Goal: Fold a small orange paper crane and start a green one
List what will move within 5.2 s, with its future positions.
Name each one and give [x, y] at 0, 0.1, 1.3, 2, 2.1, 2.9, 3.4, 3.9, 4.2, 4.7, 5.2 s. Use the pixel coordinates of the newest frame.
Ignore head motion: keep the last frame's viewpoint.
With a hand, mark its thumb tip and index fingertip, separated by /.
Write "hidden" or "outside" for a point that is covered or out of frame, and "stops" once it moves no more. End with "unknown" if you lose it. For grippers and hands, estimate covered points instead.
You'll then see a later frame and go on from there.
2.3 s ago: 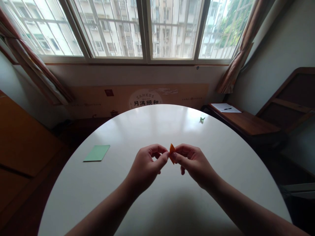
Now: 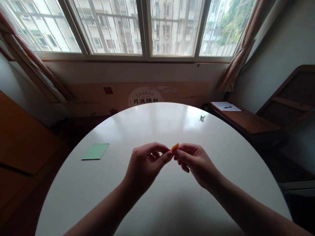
small orange folded paper: [174, 149] [174, 149] [173, 153] [172, 152] [172, 152] [172, 155] [172, 153] [171, 152] [171, 153] [172, 155] [174, 153]
left hand: [173, 153]/[171, 156] [173, 153]/[171, 156] [174, 155]/[173, 157] [174, 156]/[172, 157] [174, 155]/[171, 158] [171, 155]/[172, 159] [172, 150]/[172, 156] [172, 152]/[172, 157] [173, 154]/[172, 160] stops
right hand: [173, 151]/[172, 157] [174, 151]/[173, 156] [173, 155]/[171, 159] [171, 160]/[168, 157] [171, 157]/[169, 157] [170, 159]/[170, 163] [170, 157]/[171, 161] [173, 151]/[170, 157] [172, 153]/[170, 157] [171, 157]/[171, 161] [172, 154]/[172, 158]

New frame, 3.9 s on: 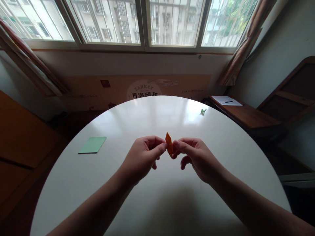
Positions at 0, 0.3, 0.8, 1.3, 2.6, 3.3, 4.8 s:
right hand: [172, 144]/[168, 151] [171, 146]/[168, 150] [170, 150]/[170, 154] [170, 147]/[171, 151] [174, 144]/[176, 150] [168, 148]/[167, 153] [170, 145]/[168, 148]

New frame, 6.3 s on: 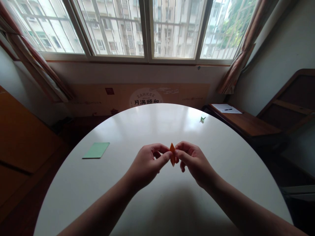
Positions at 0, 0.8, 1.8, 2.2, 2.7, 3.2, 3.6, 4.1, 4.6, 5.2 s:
small orange folded paper: [173, 154] [173, 155] [169, 148] [170, 147] [165, 147] [173, 148] stops
left hand: [173, 153]/[174, 157] [173, 156]/[174, 161] [170, 152]/[170, 157] [170, 150]/[170, 152] [164, 148]/[165, 150] [167, 152]/[170, 151] [167, 152]/[169, 151] [169, 154]/[170, 147] stops
right hand: [173, 152]/[174, 156] [173, 150]/[173, 154] [171, 152]/[169, 156] [170, 151]/[170, 155] [171, 151]/[169, 152] [171, 153]/[165, 153] stops

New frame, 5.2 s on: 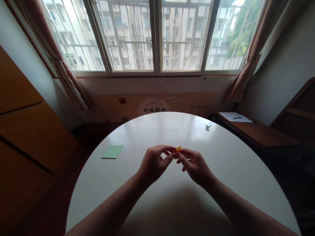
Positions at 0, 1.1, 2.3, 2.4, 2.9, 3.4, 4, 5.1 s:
right hand: [176, 154]/[172, 156] [178, 154]/[173, 161] [177, 153]/[174, 154] [178, 153]/[175, 153] [178, 153]/[175, 154] [178, 154]/[175, 155] [178, 155]/[177, 146] [176, 158]/[180, 155]

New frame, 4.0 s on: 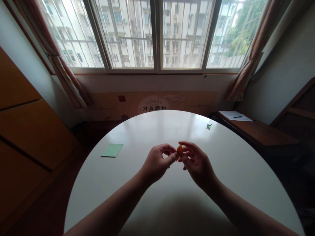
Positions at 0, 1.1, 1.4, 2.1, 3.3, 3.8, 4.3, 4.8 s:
right hand: [180, 154]/[178, 145] [178, 157]/[182, 154] [178, 156]/[180, 153] [180, 155]/[181, 153] [180, 154]/[182, 152] [181, 153]/[178, 152] [181, 152]/[181, 146] [178, 156]/[176, 154]

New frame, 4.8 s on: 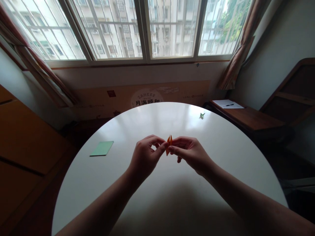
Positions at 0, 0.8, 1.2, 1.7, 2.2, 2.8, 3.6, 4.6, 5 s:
left hand: [167, 143]/[168, 148] [168, 143]/[167, 147] [168, 144]/[167, 138] [169, 144]/[170, 145] [169, 145]/[170, 146] [170, 145]/[170, 146] [169, 146]/[170, 147] [170, 144]/[170, 146] [168, 141]/[168, 145]
right hand: [168, 149]/[166, 146] [169, 144]/[167, 148] [168, 150]/[166, 150] [167, 152]/[167, 150] [166, 153]/[170, 152] [166, 153]/[169, 151] [166, 155]/[171, 152] [167, 152]/[170, 152] [167, 151]/[171, 152]

